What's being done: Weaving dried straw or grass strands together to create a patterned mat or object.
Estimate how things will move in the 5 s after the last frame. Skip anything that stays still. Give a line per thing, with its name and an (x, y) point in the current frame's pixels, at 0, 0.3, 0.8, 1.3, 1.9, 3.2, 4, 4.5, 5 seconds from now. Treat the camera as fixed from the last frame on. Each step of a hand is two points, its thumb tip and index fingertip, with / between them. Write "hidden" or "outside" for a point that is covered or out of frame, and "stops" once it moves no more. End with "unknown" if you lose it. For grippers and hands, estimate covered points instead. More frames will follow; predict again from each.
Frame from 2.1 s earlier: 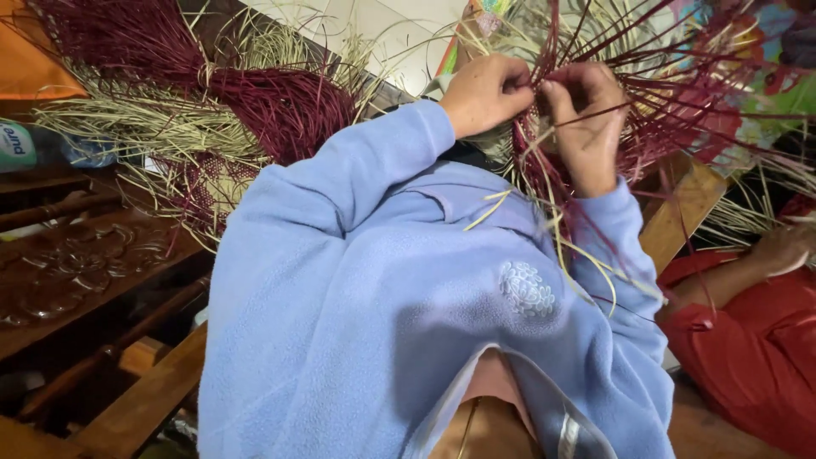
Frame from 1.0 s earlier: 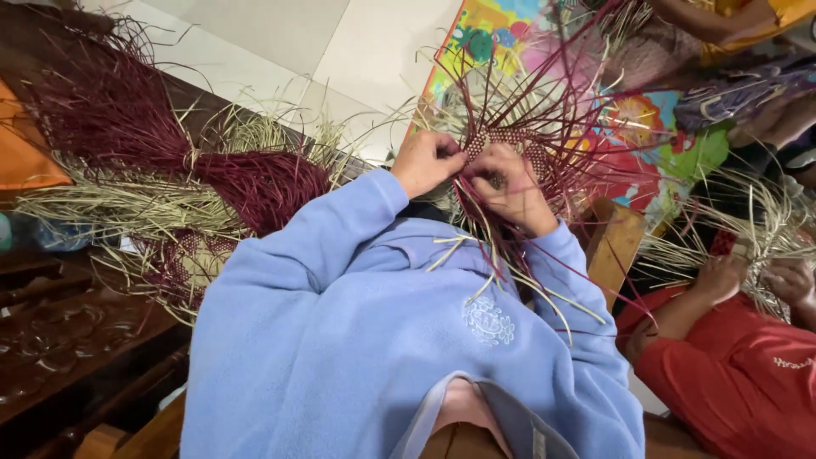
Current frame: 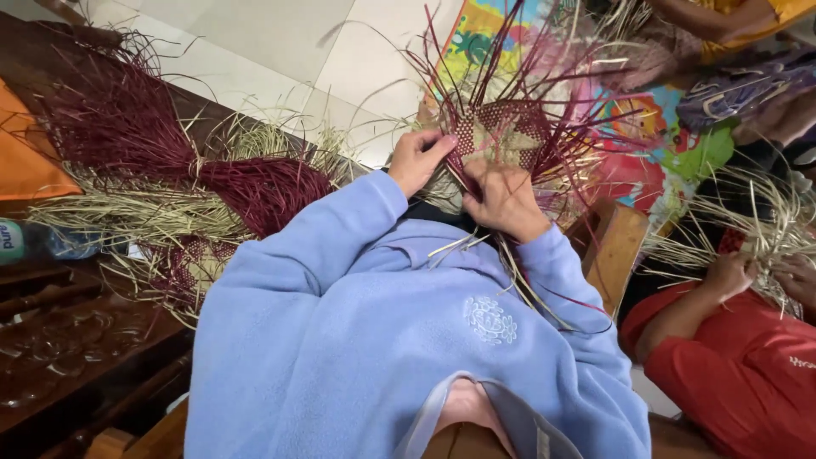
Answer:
left hand: (455, 137)/(453, 149) (454, 136)/(450, 150) (452, 138)/(447, 152) (453, 138)/(447, 149) (452, 137)/(447, 147) (451, 138)/(447, 147) (433, 143)/(435, 140) (446, 154)/(444, 148) (458, 155)/(446, 147)
right hand: (462, 198)/(467, 177) (460, 198)/(467, 176) (461, 198)/(469, 180) (459, 198)/(469, 178) (460, 199)/(467, 180) (458, 200)/(469, 181) (463, 198)/(474, 181) (458, 200)/(472, 184) (452, 209)/(462, 202)

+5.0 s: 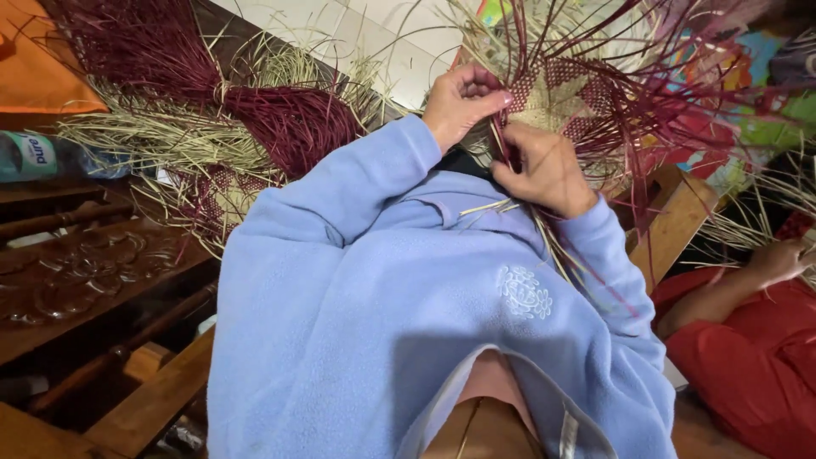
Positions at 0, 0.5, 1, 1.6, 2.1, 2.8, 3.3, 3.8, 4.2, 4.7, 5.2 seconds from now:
left hand: (510, 99)/(497, 89) (507, 99)/(495, 87) (516, 100)/(503, 97) (518, 98)/(521, 90) (527, 82)/(514, 94) (500, 92)/(495, 100) (500, 98)/(499, 102) (505, 102)/(501, 106) (507, 90)/(505, 101) (504, 91)/(502, 100) (501, 99)/(495, 103)
right hand: (496, 162)/(508, 155) (629, 87)/(641, 95) (523, 103)/(520, 91) (556, 89)/(561, 89) (577, 94)/(552, 95) (544, 99)/(545, 96) (509, 113)/(524, 91) (513, 95)/(515, 92) (520, 93)/(517, 88) (522, 93)/(521, 92) (515, 100)/(512, 97)

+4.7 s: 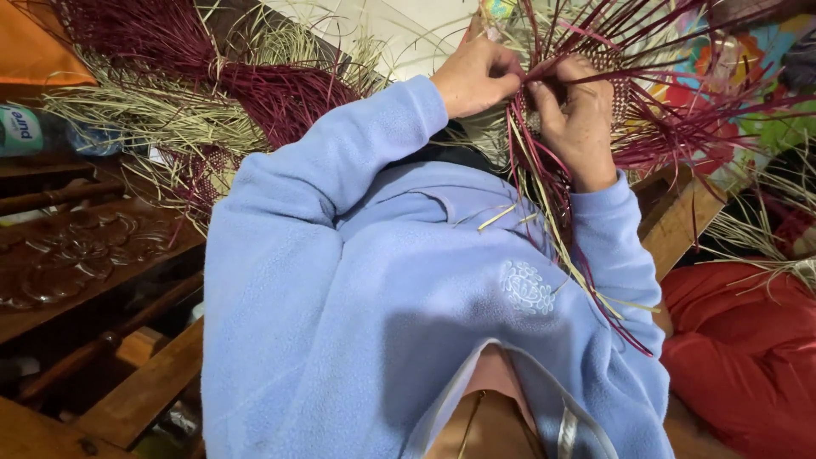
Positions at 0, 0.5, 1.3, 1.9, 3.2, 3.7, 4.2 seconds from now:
left hand: (516, 79)/(514, 90) (512, 88)/(505, 92) (514, 97)/(502, 95) (513, 86)/(508, 92) (520, 88)/(516, 85) (518, 86)/(517, 87) (527, 89)/(521, 97)
right hand: (536, 84)/(535, 83) (528, 91)/(525, 87) (534, 74)/(534, 70) (529, 83)/(535, 78) (544, 82)/(541, 79) (521, 128)/(530, 121) (564, 167)/(564, 162)

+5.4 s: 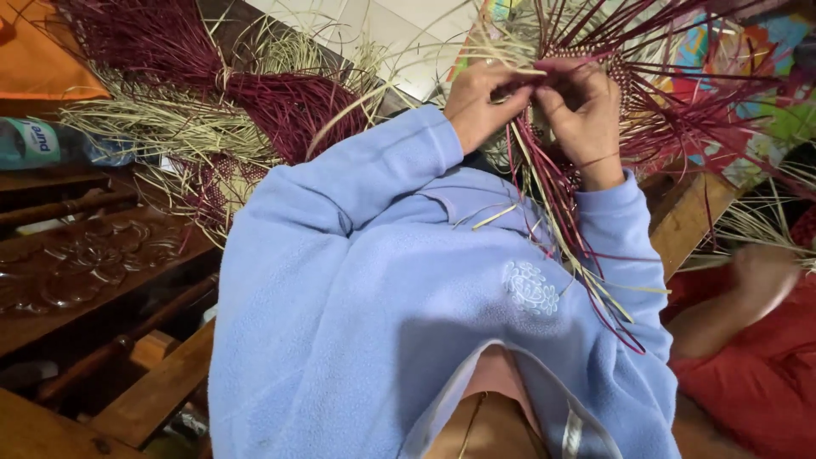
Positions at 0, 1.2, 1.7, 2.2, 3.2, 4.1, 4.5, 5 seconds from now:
left hand: (529, 91)/(538, 77) (485, 87)/(492, 86) (448, 69)/(443, 71) (508, 79)/(496, 89) (507, 88)/(507, 98) (514, 85)/(512, 100) (520, 93)/(515, 105) (523, 85)/(512, 87)
right hand: (542, 89)/(538, 67) (535, 97)/(539, 86) (513, 105)/(524, 80) (518, 106)/(529, 78) (528, 88)/(534, 91) (527, 86)/(530, 84) (536, 82)/(533, 76) (534, 80)/(533, 67)

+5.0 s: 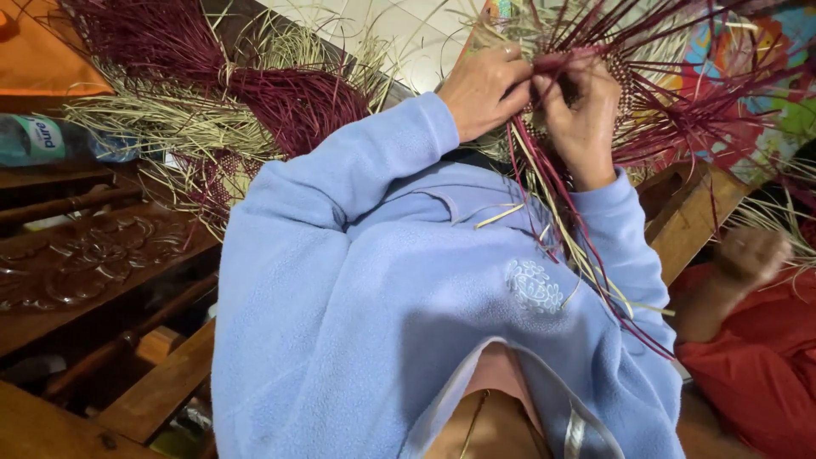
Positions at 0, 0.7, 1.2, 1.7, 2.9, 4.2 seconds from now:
right hand: (541, 77)/(539, 64) (528, 99)/(536, 95) (540, 90)/(540, 84) (549, 75)/(542, 80) (525, 111)/(519, 111) (496, 117)/(499, 121)

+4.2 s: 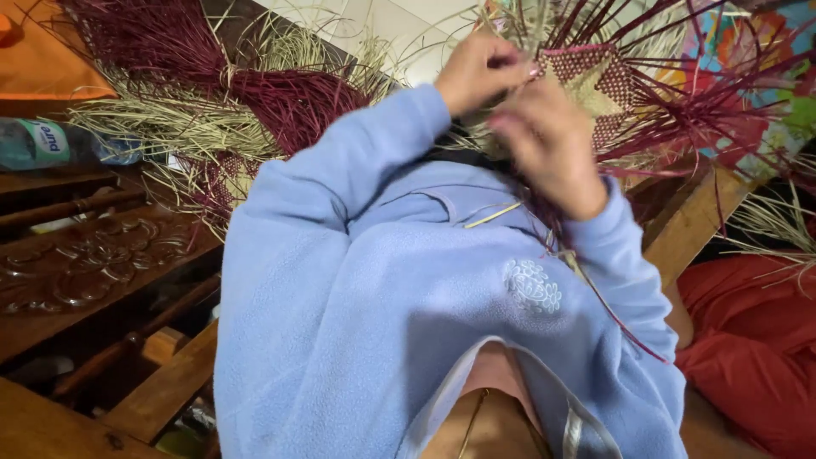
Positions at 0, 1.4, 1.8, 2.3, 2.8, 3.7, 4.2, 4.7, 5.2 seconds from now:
left hand: (535, 70)/(513, 81) (513, 86)/(510, 89) (510, 76)/(509, 85) (516, 72)/(515, 93) (521, 85)/(511, 91) (523, 92)/(517, 91) (524, 73)/(518, 85) (514, 73)/(505, 85) (521, 69)/(510, 82)
right hand: (495, 115)/(498, 119) (525, 77)/(526, 66) (532, 79)/(526, 76) (529, 85)/(531, 82) (533, 60)/(543, 63) (545, 62)/(545, 62) (594, 39)/(587, 47) (694, 27)/(643, 50) (688, 29)/(639, 50)

